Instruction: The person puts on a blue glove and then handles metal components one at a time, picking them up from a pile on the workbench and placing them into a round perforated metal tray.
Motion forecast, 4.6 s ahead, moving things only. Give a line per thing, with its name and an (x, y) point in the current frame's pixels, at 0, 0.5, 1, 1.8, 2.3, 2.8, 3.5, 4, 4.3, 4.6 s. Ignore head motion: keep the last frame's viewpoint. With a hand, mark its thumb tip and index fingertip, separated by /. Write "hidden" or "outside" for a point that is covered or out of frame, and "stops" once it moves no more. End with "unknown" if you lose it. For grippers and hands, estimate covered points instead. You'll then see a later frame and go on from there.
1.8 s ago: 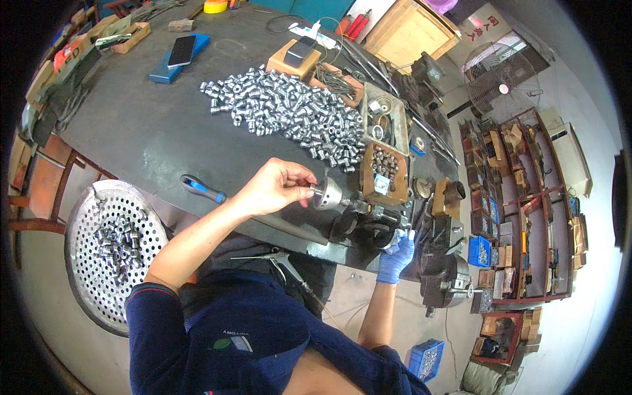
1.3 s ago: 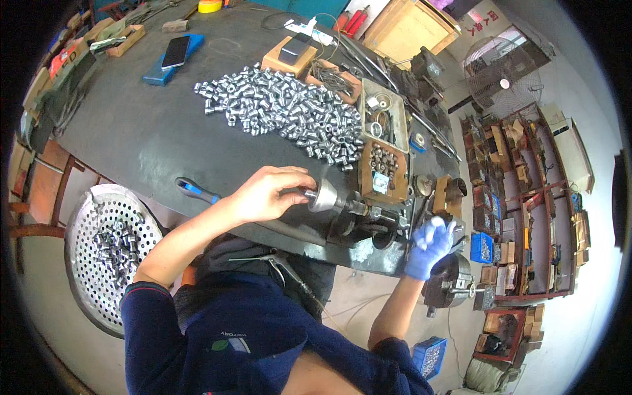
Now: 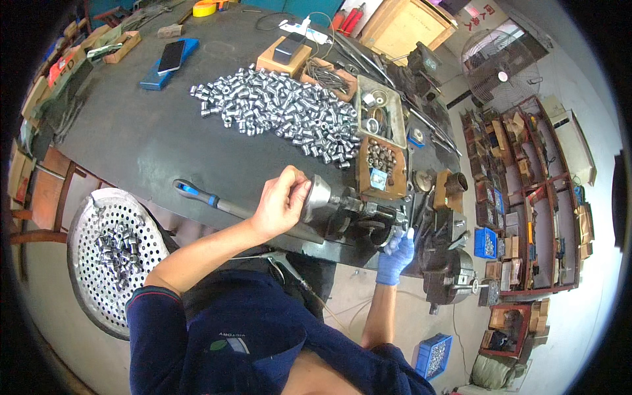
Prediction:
small steel fitting: (297, 195) (293, 192) (298, 190) (302, 187) (295, 189) (241, 240) (231, 249) (231, 260) (222, 259) (151, 246)
air blow gun with long nozzle: (278, 258) (278, 258) (278, 258) (278, 258) (278, 258) (269, 258) (303, 292) (295, 282) (306, 286) (292, 273)
hand drill crank handle: (399, 235) (406, 250) (412, 248) (404, 205) (402, 247) (404, 227) stops
left hand: (308, 186)/(301, 186) (303, 184)/(294, 188) (307, 183)/(300, 188) (308, 172)/(302, 180) (300, 175)/(296, 182) (234, 239)/(245, 230) (227, 246)/(233, 247) (235, 268)/(232, 259) (219, 251)/(224, 259) (155, 253)/(151, 248)
right hand: (414, 232)/(402, 233) (429, 247)/(413, 250) (436, 244)/(419, 245) (410, 194)/(402, 198) (420, 243)/(406, 246) (266, 266)/(279, 257) (291, 300)/(303, 298) (285, 295)/(291, 288) (295, 300)/(300, 289) (285, 285)/(294, 280)

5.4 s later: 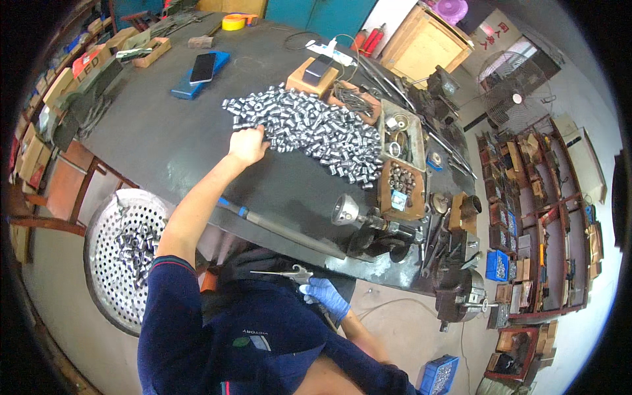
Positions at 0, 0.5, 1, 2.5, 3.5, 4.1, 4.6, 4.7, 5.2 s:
small steel fitting: hidden (256, 149) (254, 275) (269, 255) (333, 206) stops
air blow gun with long nozzle: (299, 276) (299, 276) (326, 292) (297, 280) (292, 271) stops
hand drill crank handle: (423, 247) (423, 247) (423, 247) (423, 247) (421, 246) (420, 258) (420, 256) (418, 254) (435, 259)
left hand: (266, 142)/(260, 136) (263, 158)/(262, 152) (256, 275)/(259, 273) (266, 255)/(269, 253) (330, 213)/(338, 205) (333, 203)/(334, 208) (336, 196)/(336, 205) (334, 196)/(334, 205) (331, 210)/(334, 204)
right hand: (304, 288)/(301, 289) (305, 285)/(297, 290) (315, 306)/(317, 298) (292, 292)/(297, 294) (435, 238)/(421, 227) (439, 255)/(422, 251) (436, 252)/(422, 251) (435, 251)/(421, 249) (459, 255)/(442, 250)

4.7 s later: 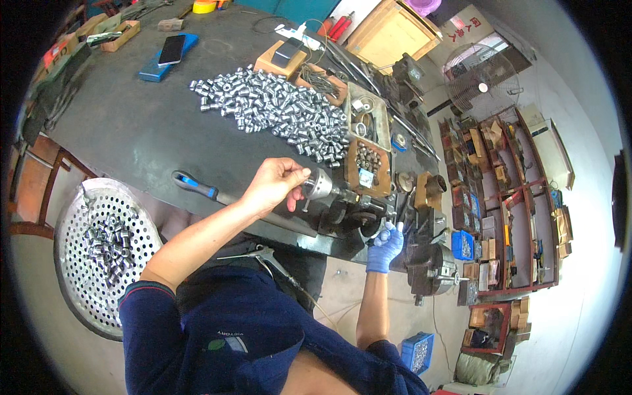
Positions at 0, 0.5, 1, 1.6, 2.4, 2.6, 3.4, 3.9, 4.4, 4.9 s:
small steel fitting: (306, 181) (306, 182) (305, 182) (305, 182) (306, 181) (307, 181) (302, 181) (101, 237) hidden hidden
hand drill crank handle: (388, 230) (407, 232) (410, 227) (404, 193) (407, 232) (388, 232) stops
left hand: (306, 172)/(306, 181) (303, 186)/(305, 180) (304, 180)/(304, 181) (303, 185)/(305, 177) (305, 187)/(307, 180) (306, 181)/(306, 178) (301, 178)/(301, 177) (103, 240)/(103, 242) (188, 126)/(188, 117) (198, 121)/(200, 112)
right hand: (404, 227)/(391, 226) (429, 229)/(412, 225) (432, 224)/(415, 220) (422, 187)/(408, 183) (428, 230)/(412, 226) (403, 227)/(391, 227) (404, 229)/(390, 226) (400, 222)/(387, 222) stops

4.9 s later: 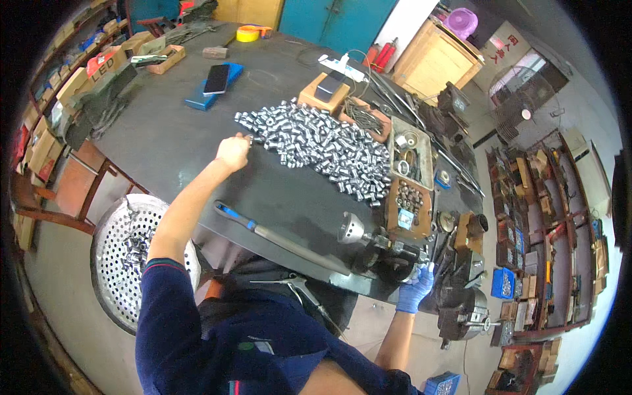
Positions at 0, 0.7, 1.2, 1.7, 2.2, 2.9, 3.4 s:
small steel fitting: (248, 139) (339, 222) stops
hand drill crank handle: (420, 274) (418, 274) (440, 279) (449, 243) (423, 279) (450, 252) (421, 268)
left hand: (243, 152)/(245, 143) (336, 229)/(341, 223) (335, 232)/(340, 224) (335, 233)/(339, 224) (337, 229)/(342, 222) (337, 230)/(342, 222) (339, 220)/(339, 219)
right hand: (435, 264)/(423, 265) (436, 269)/(422, 269) (462, 275)/(445, 271) (469, 236)/(453, 233) (441, 274)/(426, 272) (472, 247)/(457, 243) (435, 263)/(424, 262)

